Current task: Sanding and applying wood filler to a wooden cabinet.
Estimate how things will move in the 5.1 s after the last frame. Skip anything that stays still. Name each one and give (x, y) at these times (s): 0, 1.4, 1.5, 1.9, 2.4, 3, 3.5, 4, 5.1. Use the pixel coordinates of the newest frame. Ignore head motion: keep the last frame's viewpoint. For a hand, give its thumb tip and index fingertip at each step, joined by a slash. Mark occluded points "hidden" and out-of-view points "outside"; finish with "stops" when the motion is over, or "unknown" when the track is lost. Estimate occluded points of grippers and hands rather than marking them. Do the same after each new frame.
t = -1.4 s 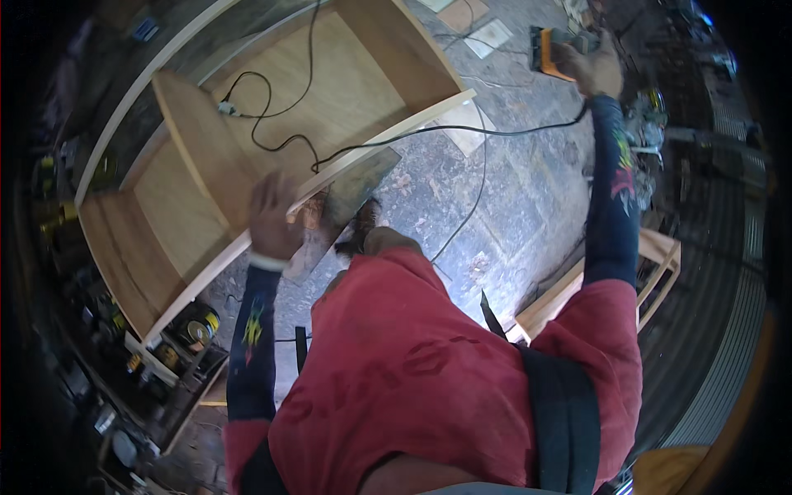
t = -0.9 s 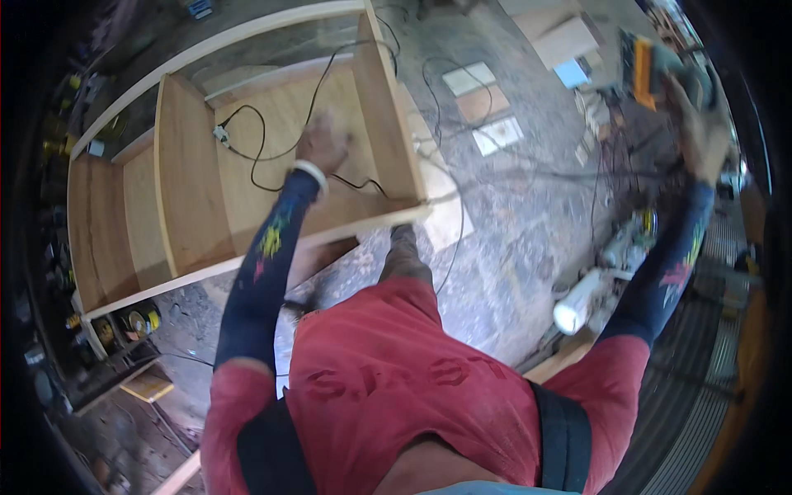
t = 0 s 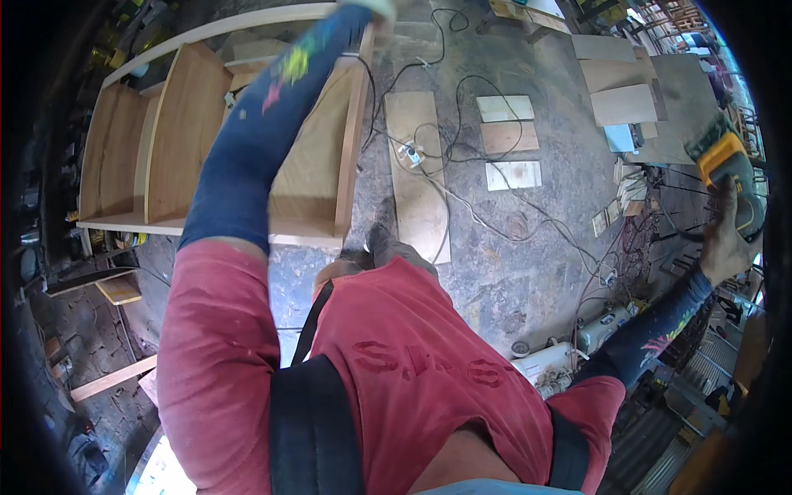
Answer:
orange and gray electric sander: (728, 171) (395, 88) (344, 100) (310, 96) (290, 141) (310, 84) (285, 164) (286, 172) (285, 171)
wooden cabinet: (217, 136) (256, 131) (212, 141) (194, 125) (233, 143) (258, 135) (280, 120) (274, 129) (274, 126)
black power cord: (365, 64) (274, 90) stops
left hand: outside (171, 190)/(160, 200) (169, 210)/(158, 213) (188, 186)/(184, 185) (183, 175)/(181, 189) (190, 166)/(179, 180) (167, 178)/(171, 164) (161, 179)/(158, 192) (172, 174)/(158, 186)
right hand: (725, 176)/(758, 175) (372, 85)/(384, 55) (332, 92)/(344, 61) (310, 98)/(329, 58) (294, 134)/(290, 92) (314, 85)/(305, 54) (310, 151)/(268, 159) (313, 152)/(276, 173) (309, 151)/(278, 176)

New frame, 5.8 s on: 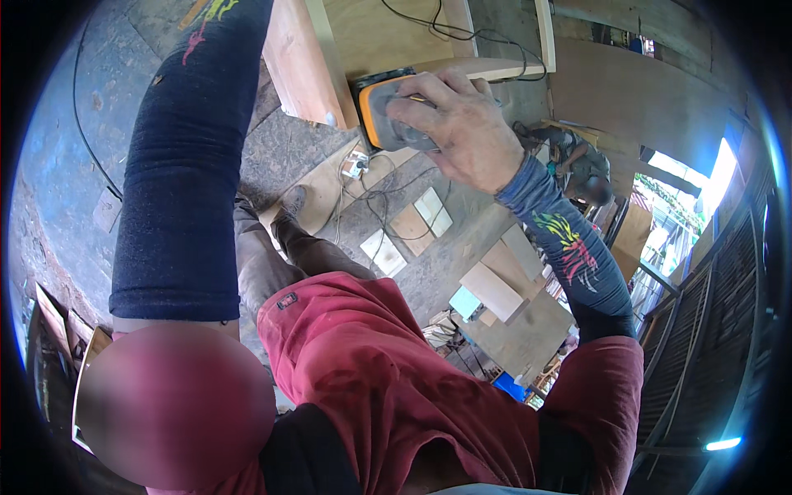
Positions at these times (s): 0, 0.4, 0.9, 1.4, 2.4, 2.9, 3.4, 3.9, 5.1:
orange and gray electric sander: (392, 111) (405, 112) (426, 93) (395, 42) (440, 82) (424, 97) (480, 86) (507, 82) (406, 107)
wooden cabinet: (365, 31) (367, 32) (349, 31) outside outside outside outside outside (346, 13)
right hand: (438, 141)/(402, 109) (445, 142)/(409, 109) (435, 121)/(441, 76) (421, 57)/(454, 38) (459, 81)/(498, 72) (431, 108)/(461, 81) (489, 93)/(518, 74) (506, 85)/(530, 76) (399, 106)/(443, 80)

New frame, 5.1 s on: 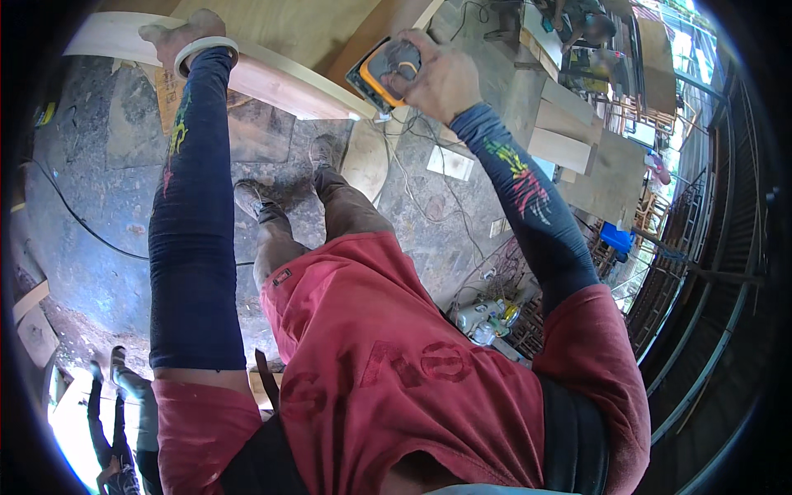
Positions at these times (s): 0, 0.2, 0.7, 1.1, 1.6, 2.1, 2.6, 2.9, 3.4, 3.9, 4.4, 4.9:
orange and gray electric sander: (387, 73) (388, 79) (391, 54) (367, 68) (386, 40) outside (453, 79) (467, 123) (441, 132) (387, 134) (355, 153) (371, 122)
wooden cabinet: (272, 25) (256, 24) (235, 24) (208, 15) outside outside outside outside outside (184, 9) (141, 30) (179, 24)
left hand: (192, 27)/(169, 32) (181, 22)/(139, 47) (166, 43)/(128, 59) (111, 79)/(97, 87) (156, 51)/(119, 66) (164, 54)/(120, 59) (152, 43)/(122, 59) (156, 44)/(126, 56) (155, 65)/(126, 77) (72, 128)/(70, 135) (81, 100)/(81, 115) (85, 117)/(97, 120)
right hand: (382, 76)/(397, 34) (387, 90)/(393, 45) (402, 60)/(408, 22) (374, 61)/(382, 21) (403, 41)/(416, 18) outside (452, 87)/(476, 50) (468, 129)/(491, 104) (449, 129)/(466, 129) (386, 131)/(403, 144) (364, 149)/(364, 167) (386, 125)/(392, 131)

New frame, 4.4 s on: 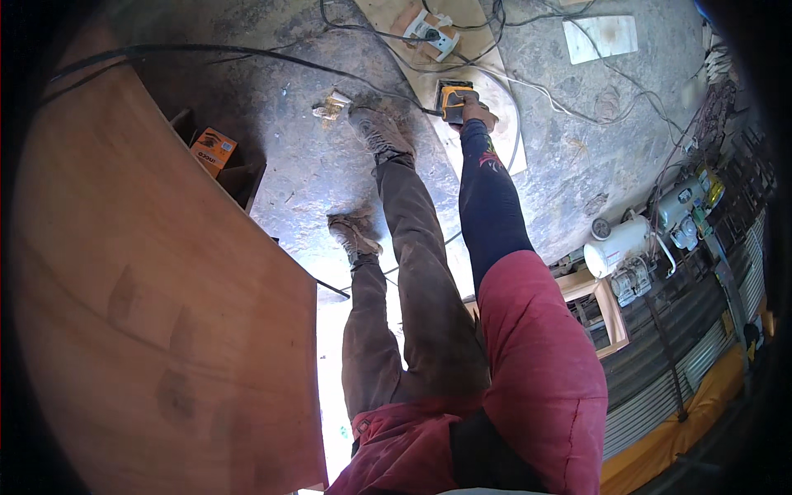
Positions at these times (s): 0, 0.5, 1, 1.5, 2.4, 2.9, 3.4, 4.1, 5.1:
orange and gray electric sander: (457, 101) (438, 84) (438, 84) (438, 84) (438, 84) (438, 84) (438, 84) hidden hidden
wooden cabinet: (148, 309) (140, 307) (114, 381) (108, 379) (118, 363) (116, 345) (130, 304) (192, 151) (124, 345)
black power cord: (266, 53) (266, 53) (66, 155) hidden outside (463, 350) (463, 350) hidden hidden
left hand: (199, 400)/(205, 393) (216, 417)/(219, 408) (225, 412)/(220, 417) (216, 405)/(214, 406) (206, 386)/(207, 388) (197, 381)/(194, 386) (221, 337)/(215, 334) (315, 414)/(312, 389) (246, 369)/(242, 358)
right hand: (465, 95)/(481, 113) (465, 81)/(484, 77) unknown

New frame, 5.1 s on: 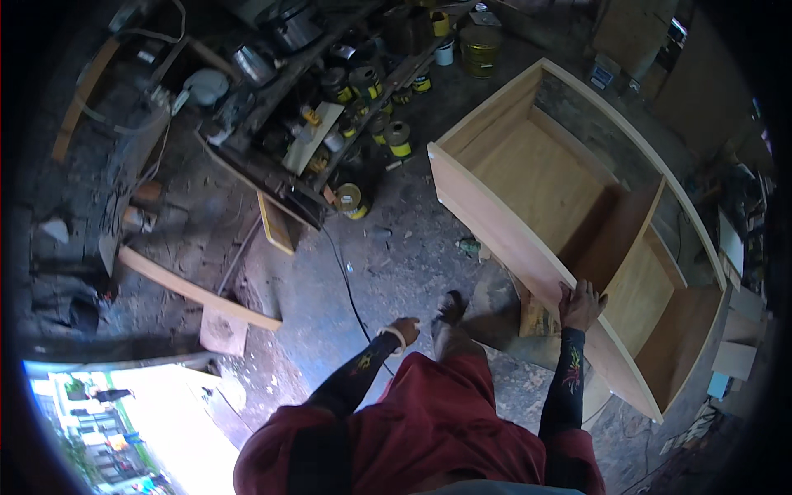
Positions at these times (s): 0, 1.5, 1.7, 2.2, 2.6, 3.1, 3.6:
wooden cabinet: (588, 235) (526, 354) stops
narrow putty knife: hidden hidden hidden (521, 290) (504, 288) (480, 284) hidden
left hand: (419, 332)/(418, 324) (387, 299)/(398, 294) (371, 305)/(383, 298) (372, 301)/(380, 292) unknown
right hand: (569, 287)/(581, 286) (512, 287)/(528, 289) (503, 283)/(521, 289) (528, 290)/(538, 293) (516, 283)/(527, 283) (474, 294)/(486, 289) (447, 316)/(461, 304)

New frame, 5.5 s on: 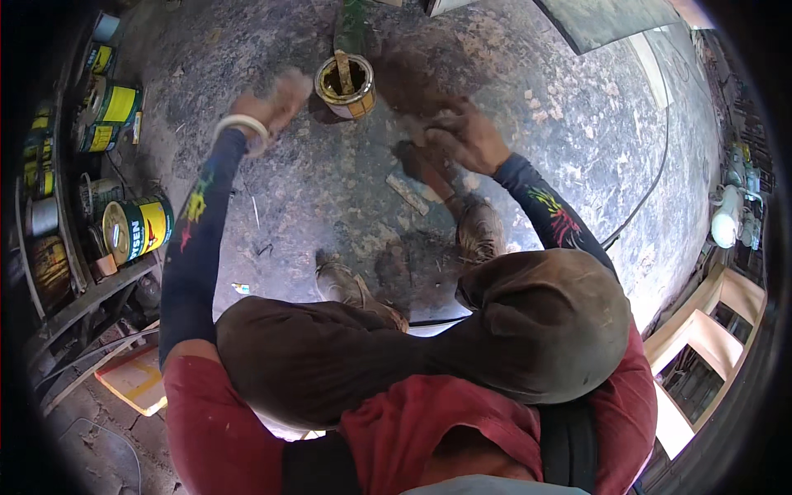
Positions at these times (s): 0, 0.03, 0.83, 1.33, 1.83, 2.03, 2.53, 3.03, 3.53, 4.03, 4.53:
pale pink rag: (285, 101) (321, 107) (313, 102) (313, 102) (313, 102) (313, 102) (304, 89) (371, 58) (371, 58) (371, 58) hidden
wooden stirring stick: (344, 72) (344, 72) (349, 72) (352, 73) (366, 76) (363, 69) (372, 71) (372, 71) hidden hidden hidden
narrow putty knife: (436, 120) (450, 128) (398, 116) (405, 97) (391, 95) (386, 91) (485, 120) (494, 116) (467, 173) hidden hidden
left hand: (263, 105)/(260, 93) (284, 95)/(281, 80) (386, 72)/(379, 71) (333, 55)/(324, 61) (368, 62)/(357, 68) (374, 58)/(363, 64) (300, 109)/(293, 105) (431, 188)/(421, 142) (426, 234)/(414, 203) unknown
right hand: (438, 131)/(431, 119) (440, 134)/(433, 121) (412, 129)/(408, 121) (408, 94)/(404, 96) (391, 90)/(390, 86) (399, 84)/(397, 85) (508, 118)/(498, 103) (518, 118)/(506, 104) (485, 179)/(483, 162) unknown

